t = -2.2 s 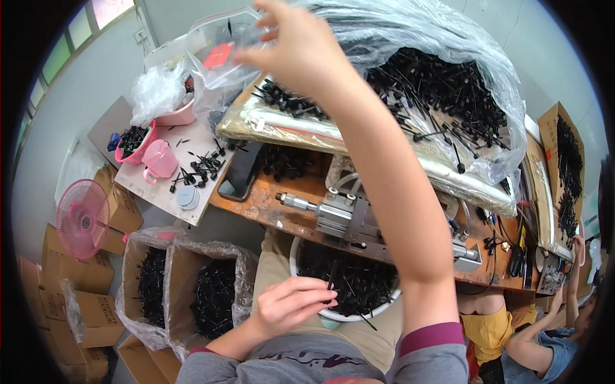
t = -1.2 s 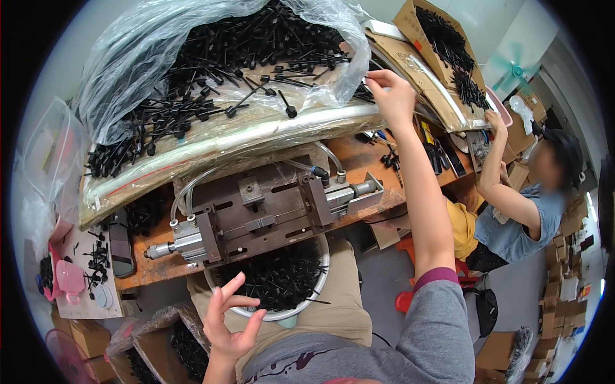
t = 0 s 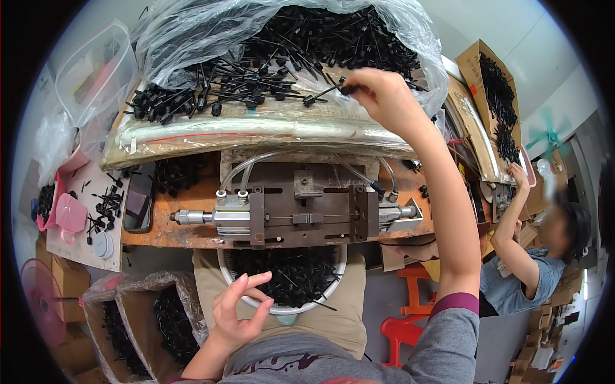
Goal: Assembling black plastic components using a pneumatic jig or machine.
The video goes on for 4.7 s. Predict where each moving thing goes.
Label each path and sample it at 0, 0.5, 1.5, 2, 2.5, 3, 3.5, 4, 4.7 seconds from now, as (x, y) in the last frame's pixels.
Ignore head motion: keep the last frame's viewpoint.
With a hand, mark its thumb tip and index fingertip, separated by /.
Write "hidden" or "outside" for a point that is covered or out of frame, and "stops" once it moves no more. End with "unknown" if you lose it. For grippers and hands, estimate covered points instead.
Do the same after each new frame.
black plastic stem with cylindrical head: (340, 86) (329, 87) (305, 217) (305, 213) (306, 212) hidden hidden hidden hidden
black plastic stem with cylindrical head: hidden (344, 95) (364, 255) (346, 232) (337, 237) (310, 258) (333, 271) (369, 273) (350, 280)
left hand: (268, 300)/(243, 272) (270, 306)/(258, 281) (306, 261)/(307, 248) (309, 257)/(307, 242) (307, 257)/(308, 244) (305, 289)/(305, 267) (315, 290)/(320, 274) (339, 300)/(356, 285) (340, 303)/(352, 293)
right hand: (359, 94)/(348, 87) (342, 102)/(339, 91) (351, 267)/(362, 231) (332, 272)/(342, 258) (329, 279)/(338, 265) (308, 290)/(316, 281) (349, 267)/(345, 262) (388, 263)/(380, 260) (399, 261)/(393, 252)

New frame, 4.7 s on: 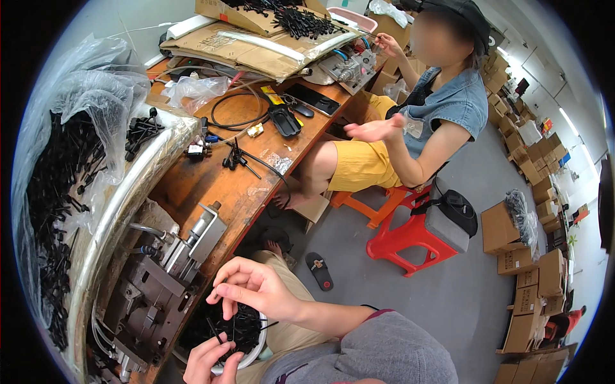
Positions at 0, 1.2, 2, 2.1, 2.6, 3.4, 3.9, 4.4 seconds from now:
black plastic stem with cylindrical head: (217, 332) (158, 372) (189, 344) (192, 334) (214, 149) hidden hidden hidden
left hand: (234, 351)/(224, 345) (151, 380)/(147, 378) (189, 359)/(183, 349) (194, 352)/(177, 328) (222, 365)/(186, 346) (214, 373)/(196, 369) (215, 375)/(196, 373) (219, 378)/(202, 376)
right hand: (224, 288)/(215, 283) (173, 371)/(157, 362) (194, 341)/(180, 332) (201, 326)/(191, 323) (229, 149)/(225, 140) (144, 110)/(142, 105) (70, 248)/(56, 240) (71, 261)/(64, 253)

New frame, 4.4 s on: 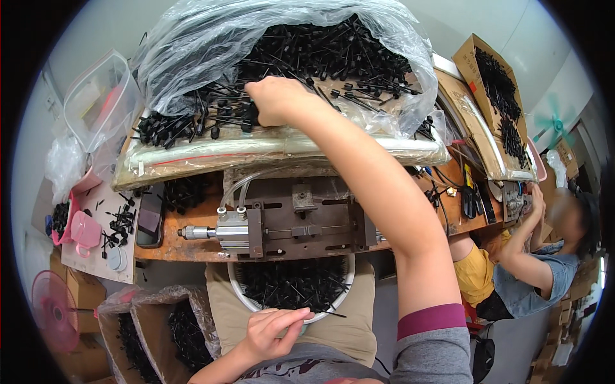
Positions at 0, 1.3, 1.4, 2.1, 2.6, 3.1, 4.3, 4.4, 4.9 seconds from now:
bunch of black plastic stems: (250, 108) (364, 58) (359, 66) (333, 264) (390, 259) (383, 257) (371, 261) (373, 262) (382, 280)
black plastic stem with cylindrical head: hidden hidden hidden hidden (300, 248) (305, 227) hidden hidden hidden
black plastic stem with cylindrical head: hidden hidden hidden hidden hidden hidden (306, 239) (304, 233) (306, 223)
left hand: (300, 319)/(304, 308) (300, 314)/(301, 303) (296, 310)/(296, 298) (307, 302)/(315, 284) (303, 292)/(306, 276) (306, 271)/(308, 258) (318, 286)/(313, 268) (314, 284)/(310, 266) (311, 269)/(309, 258)
right hand: (264, 115)/(257, 103) (342, 66)/(341, 64) (345, 68)/(344, 68) (327, 265)/(320, 259) (377, 258)/(374, 251) (374, 260)/(374, 250) (357, 261)/(361, 251) (359, 262)/(365, 251) (353, 274)/(365, 269)

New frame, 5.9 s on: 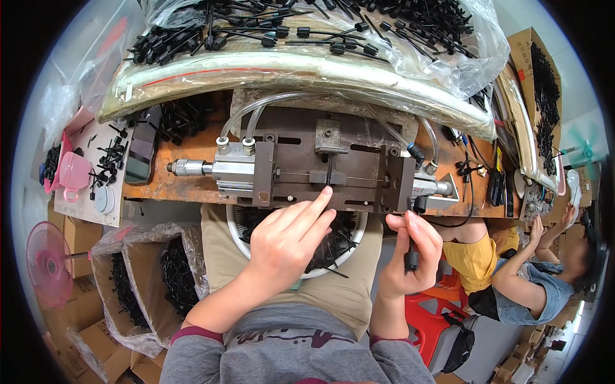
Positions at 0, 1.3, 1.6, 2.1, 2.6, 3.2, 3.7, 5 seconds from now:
bunch of black plastic stems: (413, 235) (404, 236) (385, 235) hidden hidden hidden hidden hidden
black plastic stem with cylindrical head: hidden hidden hidden (337, 188) (327, 167) hidden hidden hidden
bunch of black plastic stems: hidden hidden hidden hidden hidden hidden (350, 2) (359, 219)
left hand: (322, 232)/(327, 212) (320, 227)/(326, 210) (322, 228)/(328, 209) (324, 245)/(331, 225) (320, 224)/(324, 210) (313, 282)/(317, 273) (303, 268)/(309, 258) (313, 256)/(334, 243)
right hand: (394, 225)/(410, 222) (406, 235)/(401, 221) (377, 233)/(375, 237) (367, 227)/(367, 211) (394, 142)/(398, 135) (332, 38)/(327, 34) outside (347, 215)/(338, 218)

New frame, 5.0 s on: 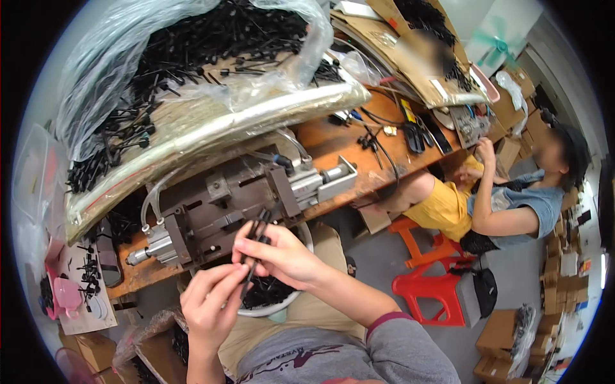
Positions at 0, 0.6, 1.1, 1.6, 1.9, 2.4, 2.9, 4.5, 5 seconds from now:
bunch of black plastic stems: (257, 240) (285, 235) (217, 73) hidden hidden hidden hidden hidden hidden
black plastic stem with cylindrical head: hidden (232, 248) (159, 185) hidden hidden hidden hidden hidden hidden
left hand: (243, 285)/(242, 267) (243, 278)/(233, 265) (170, 194)/(167, 177) (159, 139)/(149, 112) (207, 284)/(207, 274) (184, 268)/(169, 259) (203, 292)/(186, 277) (238, 358)/(232, 351) (282, 375)/(277, 371)
right hand: (243, 242)/(240, 247) (274, 228)/(265, 234) (219, 82)/(220, 68) (203, 156)/(202, 142) (262, 284)/(265, 280) (277, 294)/(279, 291) (324, 290)/(323, 283) unknown

